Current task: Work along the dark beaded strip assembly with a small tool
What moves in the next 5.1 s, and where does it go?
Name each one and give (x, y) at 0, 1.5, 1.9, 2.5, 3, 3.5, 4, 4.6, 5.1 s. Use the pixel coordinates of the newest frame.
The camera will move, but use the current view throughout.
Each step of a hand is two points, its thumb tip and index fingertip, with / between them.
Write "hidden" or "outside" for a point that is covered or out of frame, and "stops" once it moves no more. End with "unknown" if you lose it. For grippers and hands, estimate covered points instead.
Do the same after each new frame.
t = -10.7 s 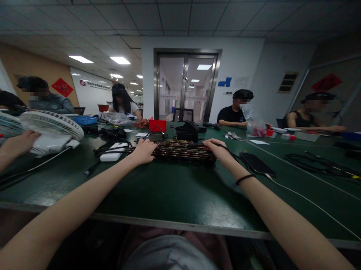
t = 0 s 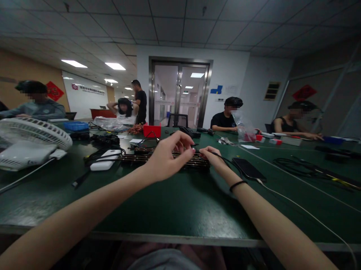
left hand: (193, 155)/(192, 148) (171, 167)/(171, 159) stops

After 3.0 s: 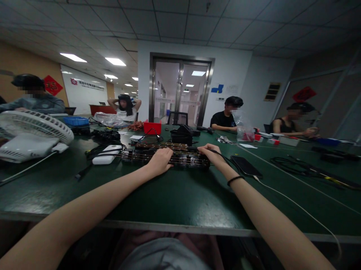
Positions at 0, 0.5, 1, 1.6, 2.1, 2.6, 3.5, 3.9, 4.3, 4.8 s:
small black corded tool: (201, 149) (201, 149) (200, 150) (207, 143) (203, 146) stops
right hand: (198, 147)/(201, 152) (199, 147)/(201, 152) (199, 147)/(202, 152) (203, 142)/(206, 146) (200, 143)/(204, 148) (201, 144)/(205, 150) (201, 147)/(206, 150) stops

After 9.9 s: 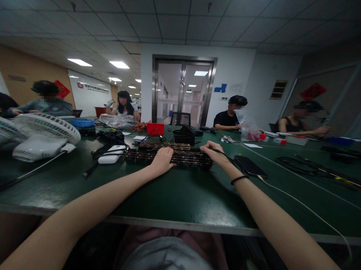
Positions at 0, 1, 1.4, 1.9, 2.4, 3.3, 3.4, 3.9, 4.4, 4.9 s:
left hand: (174, 165)/(173, 157) (175, 162)/(173, 157) (175, 162)/(172, 152) (175, 162)/(174, 155) (175, 163)/(174, 155) (175, 162)/(175, 155) (175, 162)/(175, 156) (175, 162)/(173, 151) (177, 161)/(169, 148) (177, 161)/(169, 149)

